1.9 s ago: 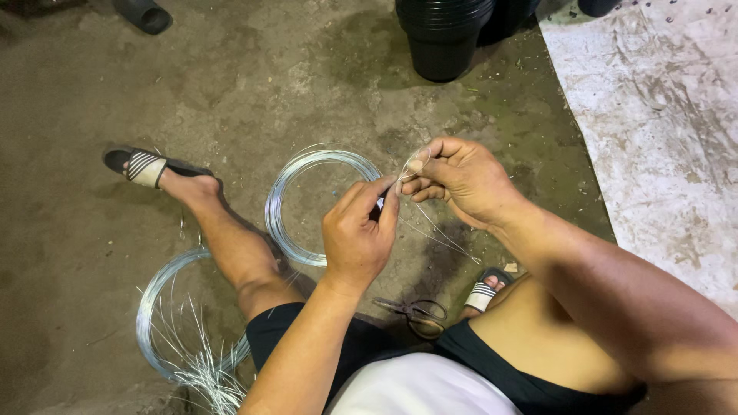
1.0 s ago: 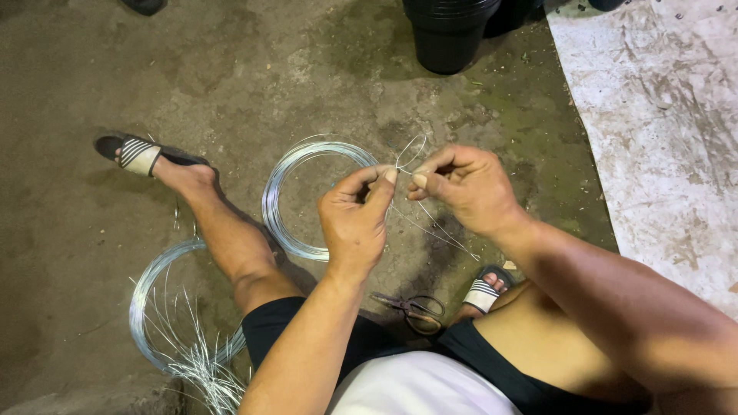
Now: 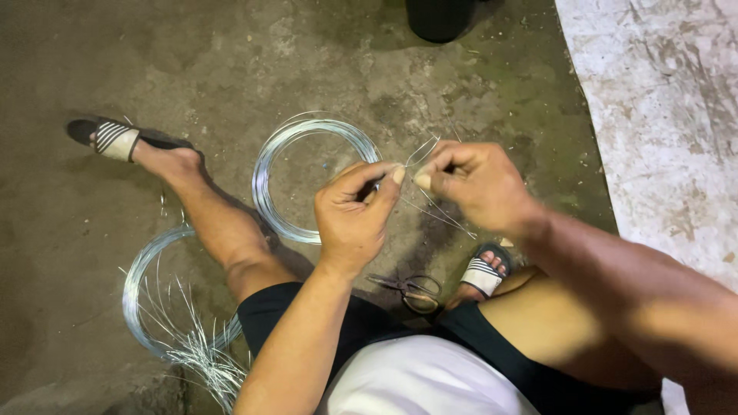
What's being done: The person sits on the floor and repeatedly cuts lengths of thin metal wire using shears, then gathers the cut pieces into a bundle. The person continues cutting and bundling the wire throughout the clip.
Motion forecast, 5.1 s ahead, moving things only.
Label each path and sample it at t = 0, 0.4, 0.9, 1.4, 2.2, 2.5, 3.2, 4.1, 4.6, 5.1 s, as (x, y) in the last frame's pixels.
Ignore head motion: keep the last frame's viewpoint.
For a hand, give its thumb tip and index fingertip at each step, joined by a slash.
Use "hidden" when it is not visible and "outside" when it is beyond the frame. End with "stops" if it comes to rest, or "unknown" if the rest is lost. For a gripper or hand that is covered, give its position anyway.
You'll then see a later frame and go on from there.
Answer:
bent wire piece with twisted loop: (409, 168) (421, 183) (414, 177) (418, 166) (422, 181) (423, 183) (424, 188) (440, 207) (426, 192) (435, 206)
left hand: (400, 173)/(401, 166) (414, 192)/(416, 178) (406, 182)/(406, 175) (410, 178)/(411, 165) (412, 189)/(413, 179) (413, 193)/(413, 180) (415, 194)/(415, 189) (428, 213)/(431, 204) (416, 198)/(415, 190) (427, 218)/(431, 204)
right hand: (421, 181)/(420, 180) (431, 173)/(430, 166) (429, 180)/(426, 181) (435, 174)/(434, 171) (442, 191)/(443, 166) (439, 184)/(439, 176) (441, 206)/(432, 172) (445, 201)/(452, 215) (440, 204)/(439, 187) (449, 217)/(448, 205)

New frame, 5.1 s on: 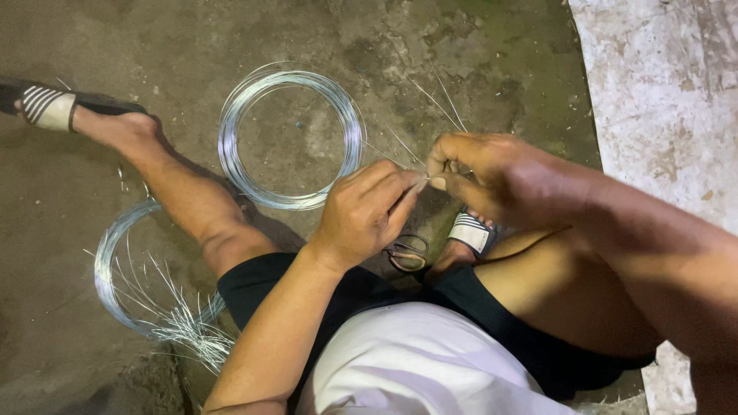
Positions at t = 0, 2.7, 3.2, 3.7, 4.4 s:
metal shears: (406, 252) (406, 252) (406, 252) (401, 254) (334, 244)
bent wire piece with twisted loop: (426, 179) (321, 159) (130, 176) (104, 226) (149, 240)
left hand: (417, 192)/(421, 178) (319, 150)/(324, 151) (180, 178)/(189, 174) (207, 208)/(214, 200) (233, 219)/(239, 210)
right hand: (441, 190)/(440, 176) (519, 62)/(522, 36) (433, 255)/(427, 245) (421, 253)/(412, 242) (326, 259)/(321, 261)

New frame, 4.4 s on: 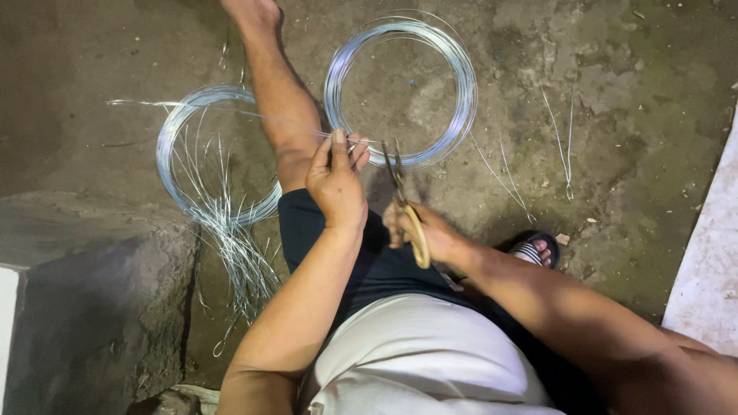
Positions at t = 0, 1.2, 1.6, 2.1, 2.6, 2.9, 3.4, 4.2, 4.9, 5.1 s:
metal shears: (406, 207) (386, 197) (412, 209) (449, 253) stops
bent wire piece with twisted loop: (254, 115) (327, 169) (287, 138) (303, 125) (219, 198) hidden hidden hidden hidden hidden
bent wire piece with twisted loop: (505, 179) (505, 179) (505, 179) (505, 179) (505, 179) (505, 179) (505, 179) (504, 216) (523, 160) (530, 158)
left hand: (338, 137)/(344, 129) (351, 166)/(361, 151) (332, 148)/(348, 132) (356, 162)/(373, 153) (275, 252)/(251, 239) (251, 279)/(223, 269) (479, 240)/(491, 224) (539, 268)/(560, 259) (549, 170)/(557, 150) (543, 183)/(556, 165)
right hand: (396, 218)/(387, 217) (377, 205)/(377, 216) (406, 218)/(416, 210) (418, 197)/(412, 171) (429, 160)/(421, 154) (470, 126)/(459, 119) (667, 193)/(644, 189) outside/(706, 210) (579, 196)/(561, 189) (561, 190)/(551, 181)

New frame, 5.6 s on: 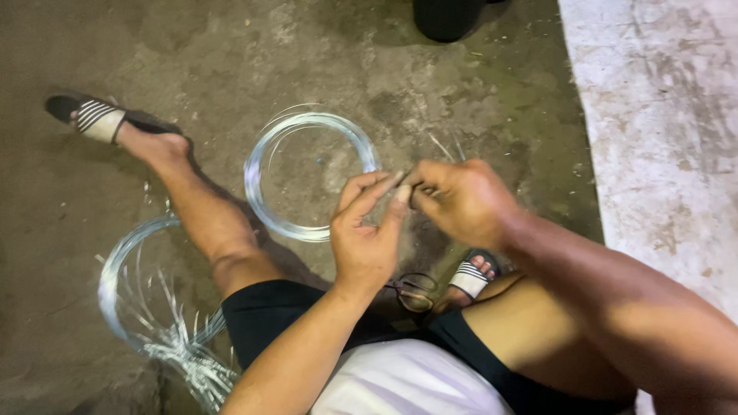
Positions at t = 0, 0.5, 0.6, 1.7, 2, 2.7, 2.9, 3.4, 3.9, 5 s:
bent wire piece with twisted loop: (405, 181) (360, 183) (354, 176) (322, 185) (320, 181) (303, 163) (306, 177) (294, 206) (378, 217) (389, 225)
left hand: (402, 200)/(396, 178) (346, 176)/(354, 171) (340, 171)/(348, 166) (250, 150)/(263, 136) (256, 151)/(266, 134) (254, 138)/(263, 119) (233, 139)/(239, 120) (188, 170)/(199, 153) (368, 247)/(367, 219) (387, 232)/(388, 223)
right hand: (410, 196)/(410, 186) (397, 197)/(401, 185) (397, 193)/(396, 180) (416, 253)/(414, 253) (417, 249)/(416, 250) (378, 243)/(367, 220) (378, 234)/(371, 237) (372, 232)/(370, 235) (395, 221)/(389, 221) (406, 217)/(408, 225)

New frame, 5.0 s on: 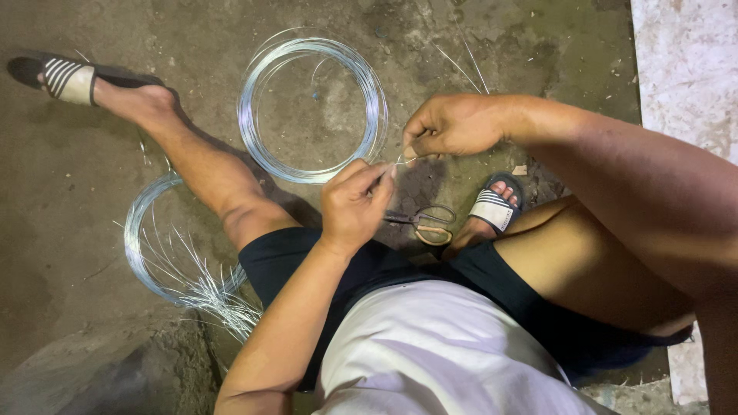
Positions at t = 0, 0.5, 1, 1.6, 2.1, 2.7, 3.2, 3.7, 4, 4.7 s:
bent wire piece with twisted loop: (397, 164) (369, 144) (395, 163) (393, 163) (381, 162) (381, 155) (389, 165) (398, 170) (398, 160) (382, 147)
left hand: (391, 173)/(391, 163) (362, 145)/(362, 140) (386, 174)/(387, 167) (379, 175)/(382, 168) (377, 168)/(376, 158) (377, 161)/(376, 154) (383, 169)/(385, 163) (388, 180)/(391, 172) (389, 168)/(390, 163) (376, 147)/(373, 138)
right hand: (412, 153)/(415, 161) (387, 154)/(380, 148) (395, 142)/(388, 138) (395, 142)/(384, 139) (404, 165)/(390, 162) (402, 171)/(395, 167) (399, 174)/(392, 176) (405, 156)/(398, 152) (400, 156)/(394, 157) (398, 154)/(392, 155)

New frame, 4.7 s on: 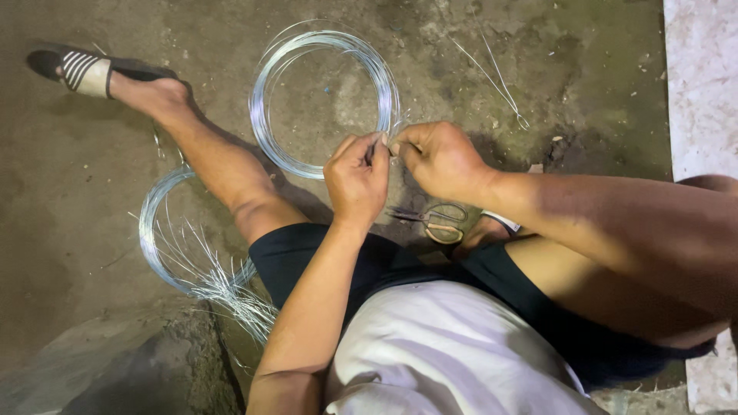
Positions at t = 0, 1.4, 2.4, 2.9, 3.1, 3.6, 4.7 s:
metal shears: (435, 221) (435, 221) (435, 221) (435, 221) (435, 221) (436, 214) (362, 232)
bent wire piece with twisted loop: (389, 142) (375, 136) (253, 215) (350, 194) (318, 198) (263, 164) (355, 140)
left hand: (382, 142)/(380, 133) (370, 141)/(370, 125) (257, 215)/(263, 213) (344, 195)/(352, 194) (328, 205)/(334, 201) (296, 214)/(306, 206) (337, 222)/(343, 228)
right hand: (404, 149)/(398, 150) (394, 104)/(398, 124) unknown

